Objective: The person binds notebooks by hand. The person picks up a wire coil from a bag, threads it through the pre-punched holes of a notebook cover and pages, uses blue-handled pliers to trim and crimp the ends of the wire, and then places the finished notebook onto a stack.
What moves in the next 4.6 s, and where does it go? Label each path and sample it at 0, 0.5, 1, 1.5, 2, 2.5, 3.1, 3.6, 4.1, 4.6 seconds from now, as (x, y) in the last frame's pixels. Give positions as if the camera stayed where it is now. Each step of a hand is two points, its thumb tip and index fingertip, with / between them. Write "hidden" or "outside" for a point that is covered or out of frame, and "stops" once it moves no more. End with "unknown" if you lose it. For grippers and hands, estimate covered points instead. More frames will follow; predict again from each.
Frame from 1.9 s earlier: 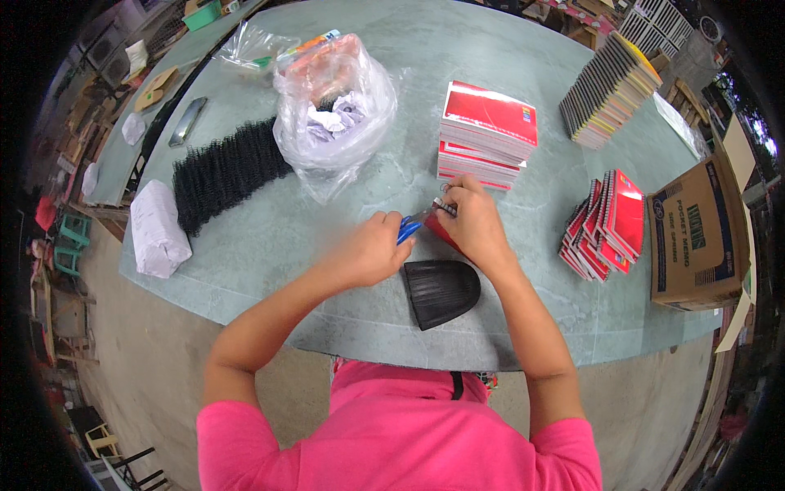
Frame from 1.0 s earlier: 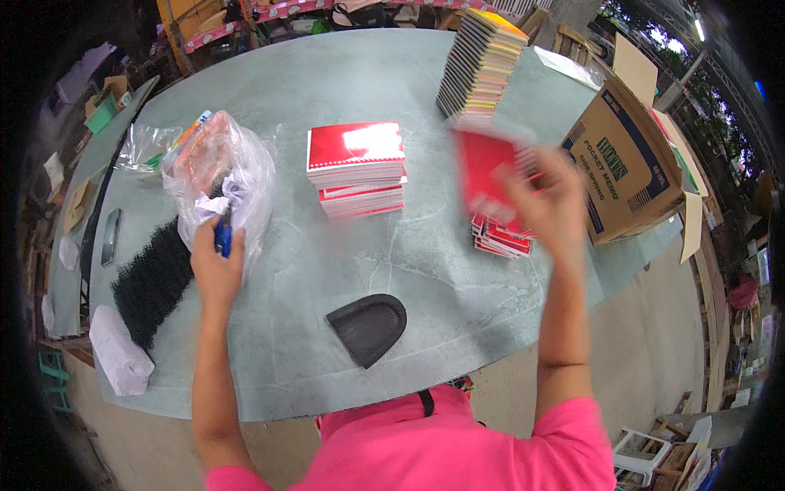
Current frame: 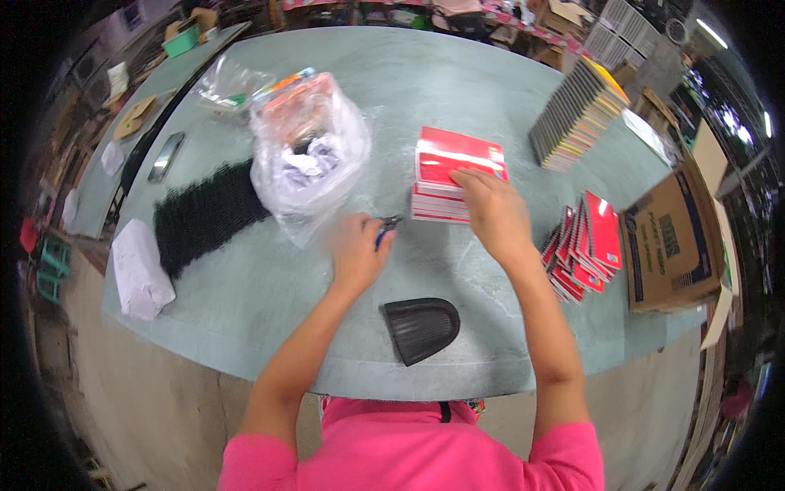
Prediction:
black rubber pad: (421, 328) (421, 328) (421, 328) (421, 328) (421, 328) (421, 328) (421, 328) (384, 262) (380, 250) (396, 243)
red pocket notebook: (461, 158) (433, 276) (433, 278) (424, 278) (437, 275) (436, 279) (436, 281) (433, 278) stops
black wire coil: hidden hidden hidden (200, 209) (378, 277) (383, 273) (385, 268) (400, 261) (416, 254) (418, 257)
left hand: (391, 236)/(380, 223) (266, 201)/(259, 204) (251, 205)/(237, 207) (213, 196)/(214, 190) (392, 287)/(390, 267) (397, 268)/(387, 272) (397, 287)/(388, 272) (377, 277)/(365, 252) (374, 257)/(382, 223) (398, 254)/(406, 226)
right hand: (471, 197)/(461, 175) (439, 287)/(450, 274) (438, 288)/(449, 275) (428, 272)/(431, 261) (418, 269)/(416, 261) (416, 276)/(412, 267) (409, 274)/(404, 253) (455, 275)/(452, 264) (453, 273)/(451, 261) (449, 279)/(446, 268)

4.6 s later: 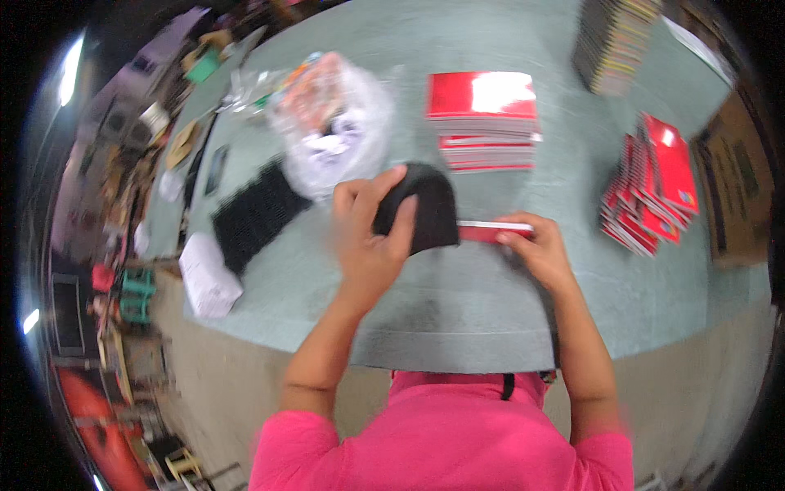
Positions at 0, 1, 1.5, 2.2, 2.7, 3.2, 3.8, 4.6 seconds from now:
blue-handled pliers: (412, 193) (412, 193) (412, 193) (412, 193) (405, 220) (424, 235) (425, 240) (410, 235)
black rubber pad: (417, 209) (466, 301) (456, 300) stops
red pocket notebook: (485, 232) (469, 229) (472, 234) (465, 240) (494, 222) (469, 219) (468, 220) (471, 212)
black wire coil: (449, 218) (461, 223) (476, 220) (460, 227) (480, 207) (456, 197) stops
left hand: (424, 219)/(423, 188) (474, 282)/(480, 256) (486, 236)/(489, 218) (511, 238)/(514, 218) (396, 240)/(392, 208) (422, 248)/(429, 230) (426, 241)/(436, 245) (412, 249)/(411, 238)
right hand: (497, 236)/(494, 224) (483, 244)/(476, 224) (483, 241)/(478, 235) (491, 242)/(493, 233) (495, 225)/(491, 205) (455, 206)/(438, 188) (456, 207)/(460, 197) (456, 207)/(461, 196)

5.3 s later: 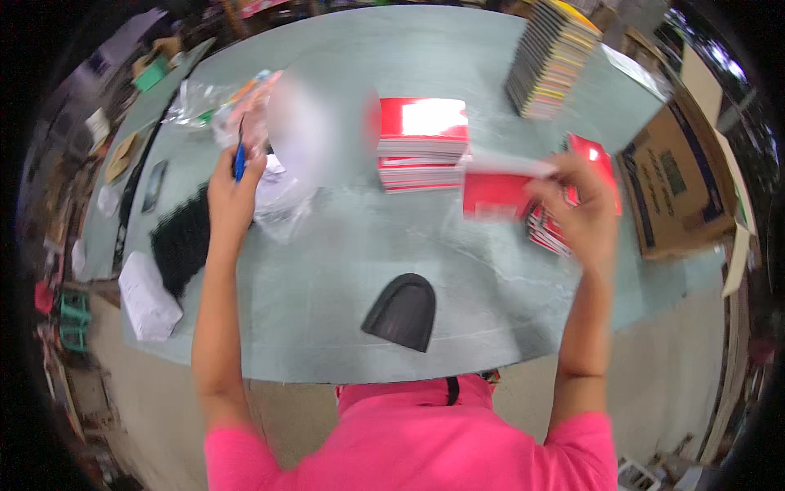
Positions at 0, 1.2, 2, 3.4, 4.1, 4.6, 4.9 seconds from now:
blue-handled pliers: (240, 157) (346, 208) stops
black rubber pad: (402, 312) (402, 312) (402, 312) (402, 312) (402, 312) (365, 274) (376, 270)
red pocket notebook: (507, 188) (599, 177) stops
red pocket notebook: (423, 119) (424, 128) (403, 255) (408, 261) (416, 256) (415, 249) (421, 242)
black wire coil: hidden hidden (158, 236) (342, 269) (331, 262) (377, 232) hidden
left hand: (260, 150)/(252, 148) (264, 246)/(258, 241) (163, 236)/(163, 244) (355, 273)/(351, 258) (362, 273)/(354, 264) (357, 264)/(354, 235) (365, 247)/(366, 223)
right hand: (510, 209)/(515, 194) (448, 166)/(430, 144) (412, 257)/(397, 238) (389, 268)/(381, 260) (374, 267)/(369, 251) (437, 249)/(432, 239) (439, 246)/(434, 236)

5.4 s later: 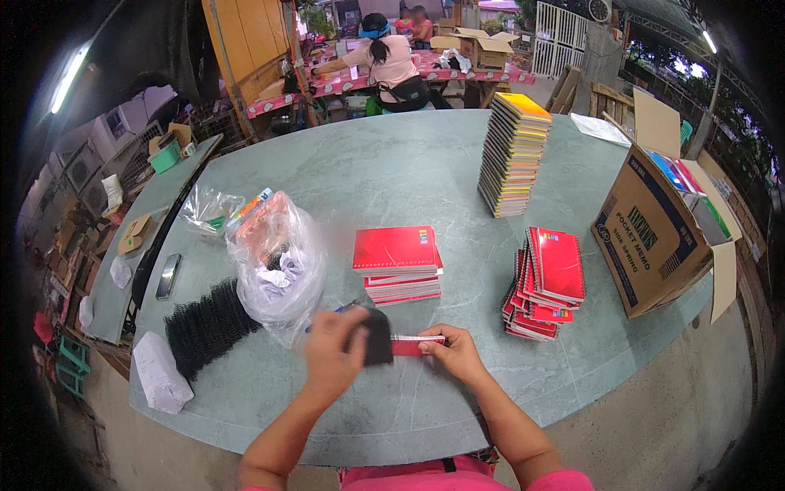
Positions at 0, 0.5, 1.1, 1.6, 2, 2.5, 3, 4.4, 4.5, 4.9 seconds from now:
blue-handled pliers: (347, 307) (347, 307) (347, 307) (347, 307) (347, 307) (347, 307) (347, 307) (326, 337) (323, 341) (318, 344)
black rubber pad: (368, 336) (374, 331) (405, 412) stops
red pocket notebook: (410, 346) (414, 350) (399, 348) (402, 349) (394, 351) (396, 352) (385, 355) (402, 341) stops
left hand: (362, 337)/(360, 314) (381, 338)/(380, 316) (410, 386)/(410, 367) (420, 350)/(413, 338) (433, 355)/(434, 341) (432, 355)/(432, 341) (425, 357)/(427, 346) (324, 355)/(320, 332) (322, 353)/(318, 335) (332, 350)/(330, 343)
right hand: (421, 346)/(418, 339) (415, 354)/(408, 343) (413, 352)/(406, 342) (415, 352)/(411, 350) (423, 355)/(418, 356) (422, 354)/(417, 358) (412, 359)/(410, 355) (440, 340)/(438, 332) (438, 338)/(435, 330) (431, 343)/(429, 326)

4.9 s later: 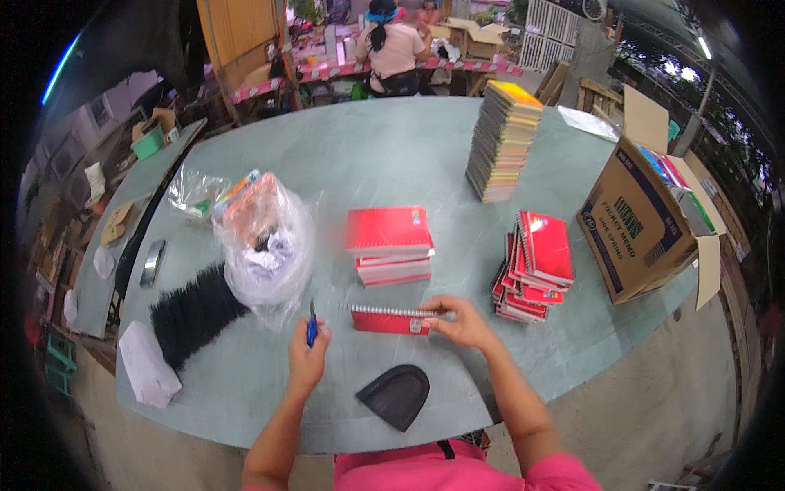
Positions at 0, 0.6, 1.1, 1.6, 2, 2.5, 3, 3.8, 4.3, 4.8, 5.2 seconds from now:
blue-handled pliers: (312, 327) (345, 332) (346, 350) (330, 320) (300, 278) (327, 296) (345, 299) (344, 299) (337, 308) stops
red pocket notebook: (392, 322) (376, 326) (379, 320) (388, 331) (389, 320) (552, 251) stops
red pocket notebook with a white side: (389, 228) (389, 228) (389, 228) (389, 228) (389, 228) (389, 228) (389, 228) (390, 228) (391, 340) (393, 330) (387, 342)
black wire coil: (389, 311) (367, 312) (370, 310) (359, 331) (441, 295) (534, 246) stops
left hand: (325, 332)/(322, 325) (354, 341)/(354, 338) (354, 340)/(366, 350) (346, 315)/(344, 314) (317, 280)/(309, 280) (331, 303)/(321, 286) (351, 305)/(340, 297) (350, 305)/(343, 304) (197, 303)/(192, 309) (208, 318)/(198, 329) (200, 320)/(195, 324)
right hand: (424, 324)/(422, 307) (363, 319)/(350, 309) (369, 316)/(372, 307) (356, 335)/(351, 324) (394, 318)/(397, 303) (537, 207)/(543, 205) (395, 243)/(394, 218) (397, 236)/(394, 229) (402, 328)/(395, 320) stops

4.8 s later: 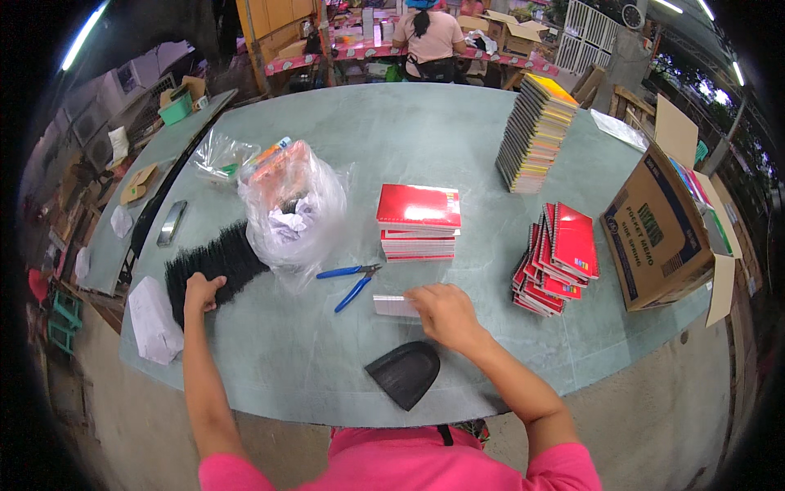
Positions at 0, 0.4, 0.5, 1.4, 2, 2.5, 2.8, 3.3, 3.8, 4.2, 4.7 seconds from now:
black wire coil: hidden hidden hidden hidden (186, 277) (164, 230) (244, 237) (342, 313) (344, 330) (353, 326) (342, 318)
left hand: (220, 282)/(209, 292) (212, 283)/(207, 287) (215, 283)/(212, 290) (233, 274)/(229, 283) (194, 274)/(194, 277) (173, 228)/(173, 219) (256, 244)/(250, 225) (370, 327)/(357, 286) (385, 336)/(374, 291) (384, 332)/(374, 295) (359, 315)/(355, 312)
right hand: (419, 309)/(409, 297) (417, 308)/(413, 299) (423, 292)/(419, 282) (402, 301)/(398, 292) (402, 298)/(400, 288) (410, 300)/(404, 292) (410, 299)/(405, 290) (407, 299)/(406, 290) (404, 296)/(400, 288) (404, 297)/(398, 288) (386, 303)/(378, 297)

